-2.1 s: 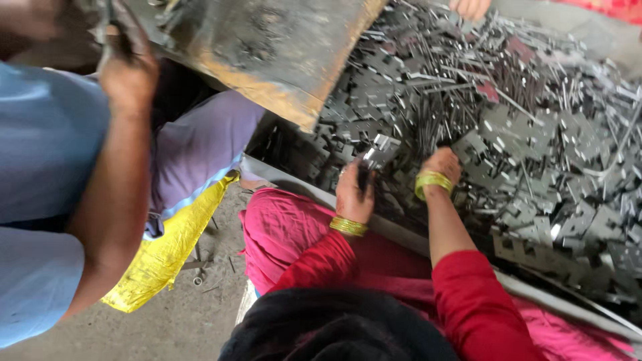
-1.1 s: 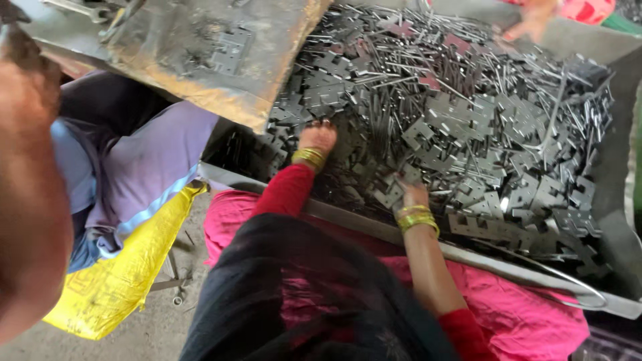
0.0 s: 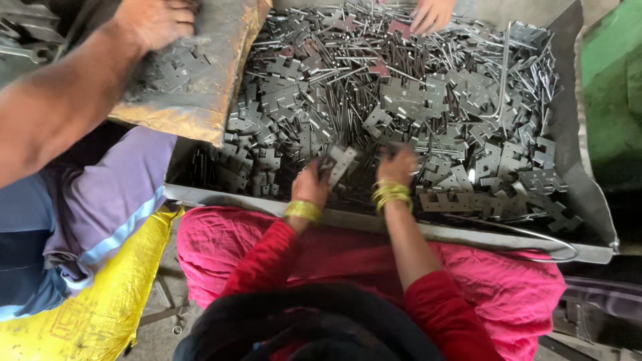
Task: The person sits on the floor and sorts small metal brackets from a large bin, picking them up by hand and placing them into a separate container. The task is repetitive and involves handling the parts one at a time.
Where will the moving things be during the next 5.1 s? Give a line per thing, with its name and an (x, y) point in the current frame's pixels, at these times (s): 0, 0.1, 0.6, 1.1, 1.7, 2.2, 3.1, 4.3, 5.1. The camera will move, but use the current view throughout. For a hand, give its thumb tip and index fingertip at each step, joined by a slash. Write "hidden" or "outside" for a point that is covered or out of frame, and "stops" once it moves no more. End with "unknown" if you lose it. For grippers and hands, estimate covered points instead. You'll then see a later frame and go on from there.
grey metal hinge: (341, 163) (332, 168) (239, 95) (128, 46) (88, 67) (88, 67) hidden hidden hidden
grey metal hinge: hidden hidden (452, 169) (404, 180) (163, 57) (164, 77) hidden hidden hidden
grey metal hinge: hidden hidden hidden hidden hidden hidden (371, 184) (312, 164) (308, 158)
left hand: (329, 175)/(321, 163) (320, 181)/(312, 165) (251, 114)/(246, 110) (146, 59)/(121, 49) (178, 64)/(123, 62) (268, 176)/(258, 162) (321, 154)/(294, 134) (302, 174)/(295, 164) (297, 171)/(293, 161)
right hand: (384, 153)/(398, 146) (398, 149)/(427, 151) (464, 154)/(453, 155) (411, 160)/(412, 155) (380, 147)/(382, 154) (334, 130)/(335, 135) (368, 176)/(368, 176) (439, 213)/(434, 191) (343, 154)/(357, 153)

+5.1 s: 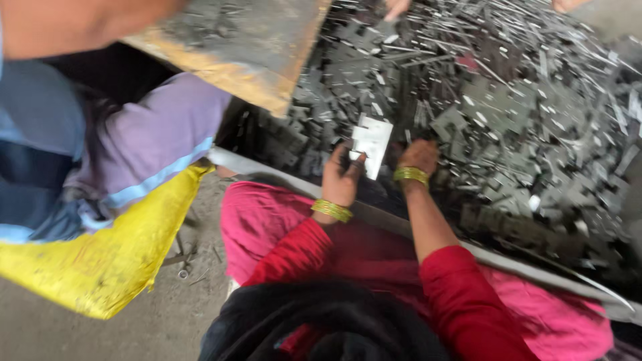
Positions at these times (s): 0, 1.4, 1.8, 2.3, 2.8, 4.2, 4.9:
grey metal hinge: (371, 143) (236, 13) (236, 13) (236, 13) hidden hidden hidden
grey metal hinge: hidden (410, 183) (420, 185) (430, 187) (429, 179) (385, 156) (377, 149)
left hand: (364, 158)/(361, 145) (303, 166)/(330, 161) (303, 163)/(305, 162) (364, 145)/(364, 136) (347, 123)/(343, 124) (377, 161)/(369, 144) (373, 157)/(367, 146)
right hand: (398, 144)/(413, 146) (412, 176)/(408, 171) (415, 179)/(412, 174) (427, 172)/(424, 167) (419, 174)/(421, 176) (503, 185)/(503, 188) (502, 207)/(508, 199)

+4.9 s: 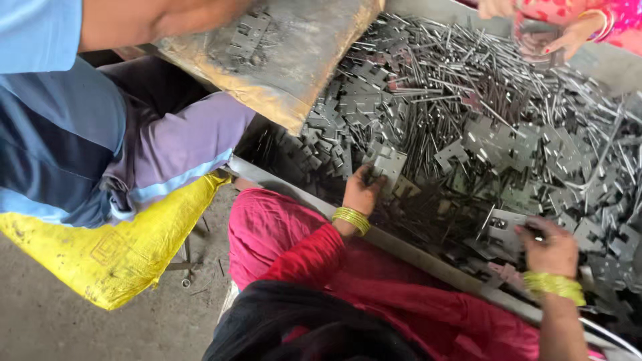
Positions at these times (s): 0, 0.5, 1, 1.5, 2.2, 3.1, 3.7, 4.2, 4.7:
grey metal hinge: (386, 166) (233, 39) (279, 49) (279, 49) hidden hidden hidden hidden hidden
grey metal hinge: (507, 230) (411, 194) (455, 179) (456, 140) hidden (484, 139) (414, 170) (409, 171) (289, 42)
left hand: (383, 174)/(378, 163) (259, 42)/(248, 34) (377, 130)/(376, 123) (355, 158)/(366, 147) (356, 153)/(364, 141) (359, 148)/(364, 138) (413, 153)/(410, 145) (406, 173)/(398, 160) (291, 60)/(277, 50)
right hand: (513, 230)/(520, 222) (422, 197)/(433, 180) (460, 167)/(459, 163) (445, 145)/(451, 145) (428, 136)/(431, 135) (468, 140)/(480, 136) (432, 162)/(427, 172) (431, 154)/(426, 159) (486, 167)/(479, 161)

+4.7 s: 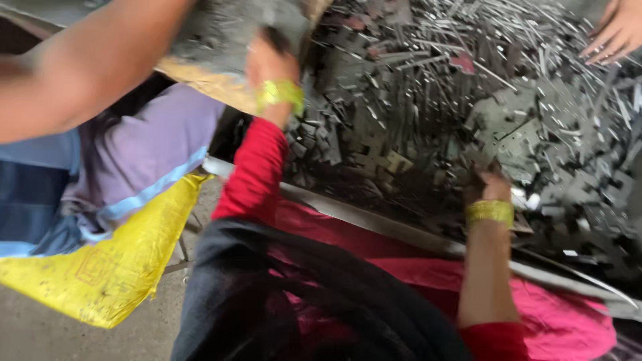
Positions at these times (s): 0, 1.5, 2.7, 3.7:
grey metal hinge: (481, 170) (428, 195) (311, 19) (267, 41)
grey metal hinge: hidden hidden (475, 171) (491, 187)
left hand: (288, 45)/(272, 35) (426, 186)/(421, 163) (308, 39)/(296, 35) (377, 160)/(373, 150)
right hand: (494, 164)/(487, 156) (448, 185)/(424, 180) (466, 173)/(464, 168) (471, 184)/(472, 183)

